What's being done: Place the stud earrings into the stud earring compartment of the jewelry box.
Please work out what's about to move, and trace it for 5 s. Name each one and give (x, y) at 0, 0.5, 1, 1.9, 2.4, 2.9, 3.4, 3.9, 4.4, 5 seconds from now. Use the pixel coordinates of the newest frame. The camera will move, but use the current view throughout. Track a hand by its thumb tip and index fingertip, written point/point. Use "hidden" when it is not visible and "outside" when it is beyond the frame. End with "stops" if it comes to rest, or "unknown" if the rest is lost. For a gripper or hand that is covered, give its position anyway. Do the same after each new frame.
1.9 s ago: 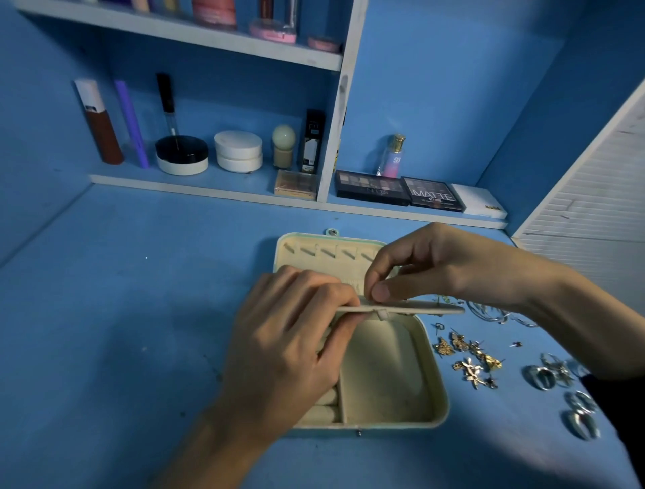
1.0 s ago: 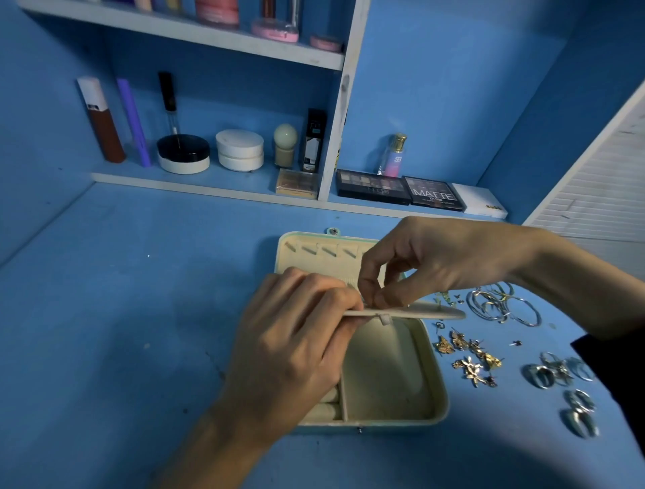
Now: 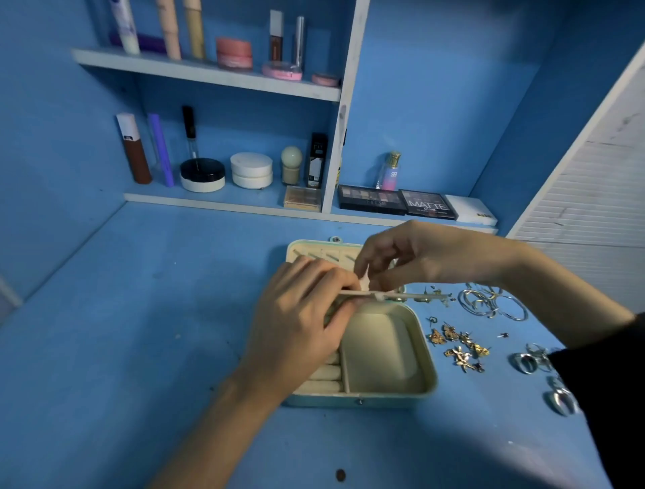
cream perforated earring panel: (373, 294) (359, 256) (357, 256) (357, 258) (357, 257) (357, 257) (357, 256) (358, 257) (348, 260) (344, 258)
silver triangular stud earring: (481, 351) (481, 351) (481, 351) (481, 351) (481, 351) (480, 351) (478, 323) (393, 305) (332, 242) (332, 233)
left hand: (361, 287)/(346, 288) (362, 233)/(346, 216) (335, 225)/(340, 205) (328, 228)/(329, 212) (327, 228)/(328, 212) (328, 228)/(328, 213) (326, 227)/(327, 212) (321, 225)/(329, 210) (321, 224)/(332, 208) (320, 230)/(335, 208)
right hand: (367, 291)/(355, 286) (417, 221)/(409, 203) (424, 267)/(429, 272) (470, 336)/(460, 337) (487, 325)/(463, 334) (483, 347)/(476, 346) (487, 323)/(490, 323) (395, 311)/(391, 307) (338, 240)/(329, 235) (337, 230)/(344, 234)

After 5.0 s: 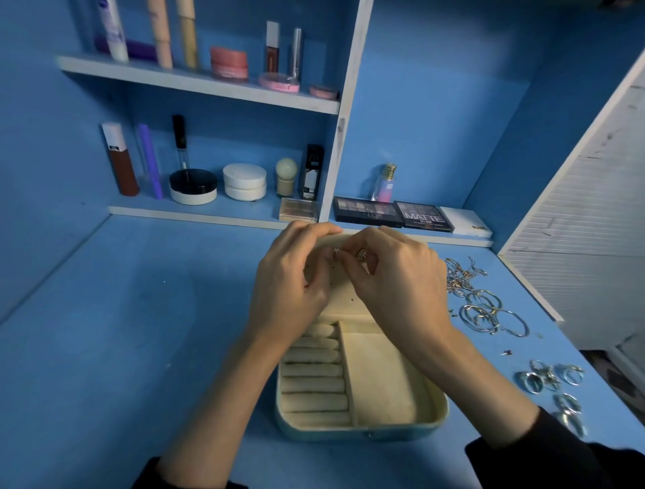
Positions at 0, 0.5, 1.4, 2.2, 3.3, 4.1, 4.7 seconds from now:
cream perforated earring panel: (348, 277) (350, 278) (361, 274) (361, 275) (373, 319) (375, 321) (375, 323)
left hand: (322, 248)/(338, 226) (331, 249)/(335, 227) (328, 246)/(331, 227) (329, 248)/(332, 229) (333, 312)/(328, 306) (335, 312)/(330, 311) (335, 311)/(333, 312)
right hand: (341, 248)/(348, 252) (353, 265)/(349, 266) (439, 301)/(432, 300) (440, 294)/(435, 296) (353, 303)/(346, 308) (348, 311)/(342, 315) (349, 311)/(343, 318)

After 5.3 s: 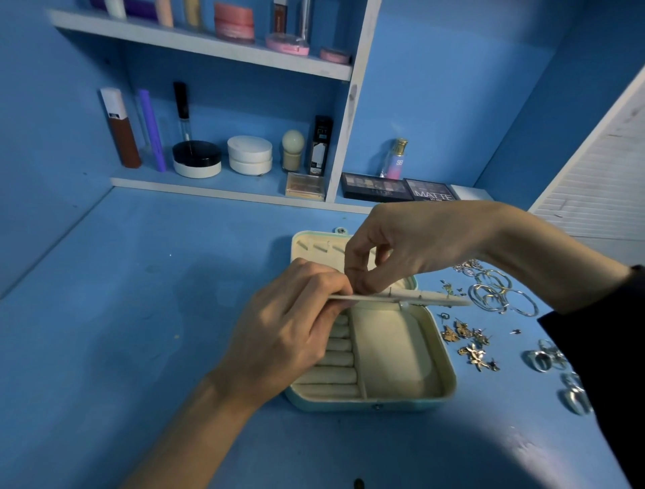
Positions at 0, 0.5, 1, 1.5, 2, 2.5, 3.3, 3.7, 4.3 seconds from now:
cream perforated earring panel: (389, 298) (390, 291) (370, 250) (367, 247) stops
flower-shaped stud earring: (476, 357) (476, 357) (476, 357) (476, 357) (476, 357) (476, 357) (482, 361) (480, 348) (395, 291)
left hand: (343, 284)/(344, 287) (352, 286)/(342, 272) (351, 227)/(337, 206) (318, 213)/(329, 196) stops
right hand: (356, 288)/(360, 298) (359, 277)/(352, 281) (385, 210)/(370, 206) (406, 275)/(399, 280) (461, 309)/(451, 312) (487, 334)/(471, 339) (481, 370)/(472, 360) (476, 337)/(470, 337) (403, 299)/(377, 293)

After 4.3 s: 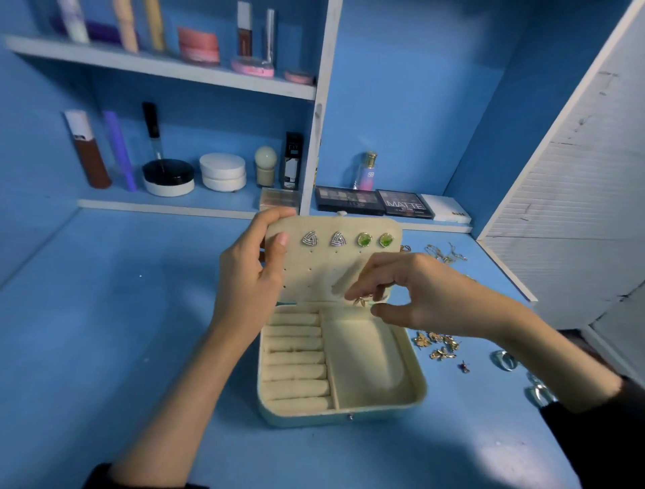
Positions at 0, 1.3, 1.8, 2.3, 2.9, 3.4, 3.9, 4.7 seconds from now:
cream perforated earring panel: (333, 260) (322, 264) (324, 264) (331, 261) (333, 260) (335, 259) (335, 259) (344, 270)
flower-shaped stud earring: (364, 300) (283, 238) (284, 230) (285, 230) (285, 230) (286, 230) (286, 230) (292, 251)
left hand: (282, 231)/(295, 213) (275, 246)/(297, 210) (285, 230)/(292, 208) (284, 231)/(292, 211) (285, 231)/(292, 213) (284, 231)/(291, 213) (285, 232)/(292, 214) (291, 256)/(287, 236)
right hand: (372, 307)/(346, 303) (290, 229)/(287, 230) (299, 229)/(295, 230) (359, 255)/(352, 257) (426, 284)/(420, 288) (423, 295)/(427, 297) (420, 292)/(422, 293) (421, 240)/(418, 246)

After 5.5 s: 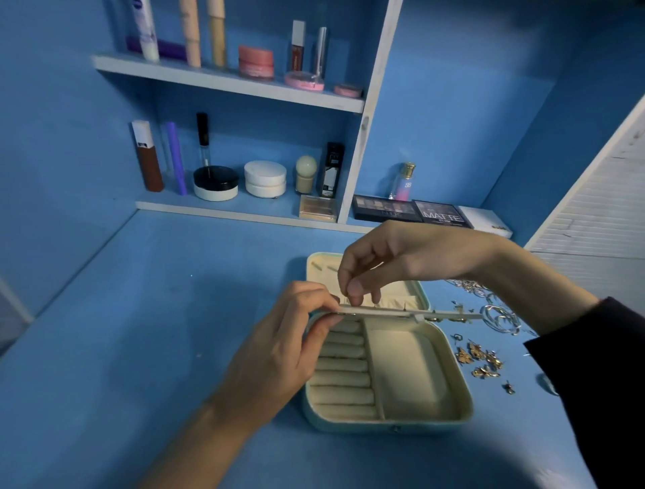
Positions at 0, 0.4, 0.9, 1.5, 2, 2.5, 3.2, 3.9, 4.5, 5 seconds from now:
cream perforated earring panel: (403, 314) (404, 314) (405, 315) (405, 318) (406, 319) (406, 309) (379, 269) stops
left hand: (336, 312)/(335, 299) (337, 312)/(336, 300) (336, 313)/(337, 301) (336, 312)/(335, 302) (334, 313)/(333, 304) (335, 307)/(335, 293) (336, 237)/(333, 224) (333, 251)/(334, 221) stops
right hand: (348, 293)/(343, 298) (347, 296)/(343, 304) (347, 298)/(343, 305) (343, 307)/(339, 313) (336, 303)/(337, 314) (336, 287)/(332, 290) (368, 285)/(371, 296) (451, 312)/(447, 316) (492, 347)/(472, 354) (488, 373)/(479, 372)

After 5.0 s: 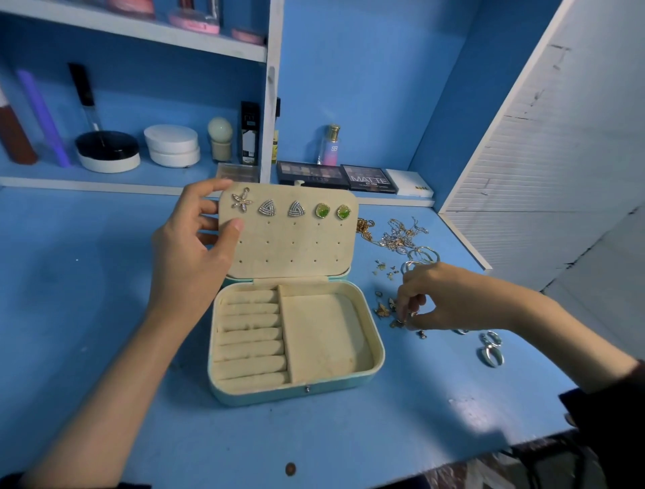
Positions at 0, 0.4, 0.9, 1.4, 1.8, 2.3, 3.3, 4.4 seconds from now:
flower-shaped stud earring: (405, 322) (408, 317) (400, 310) (311, 283) (244, 255) (234, 226) (239, 224) (240, 223)
left hand: (239, 218)/(231, 182) (238, 217)/(230, 180) (239, 217)/(230, 182) (237, 218)/(234, 184) (227, 215)/(235, 184) (221, 208)/(232, 181) (234, 223)/(235, 184) (242, 222)/(236, 185)
right hand: (403, 323)/(396, 323) (399, 309)/(398, 310) (402, 307)/(402, 309) (310, 288)/(303, 284) (243, 260)/(233, 255) (241, 225)/(235, 227) (243, 225)/(246, 235) (345, 246)/(338, 248)

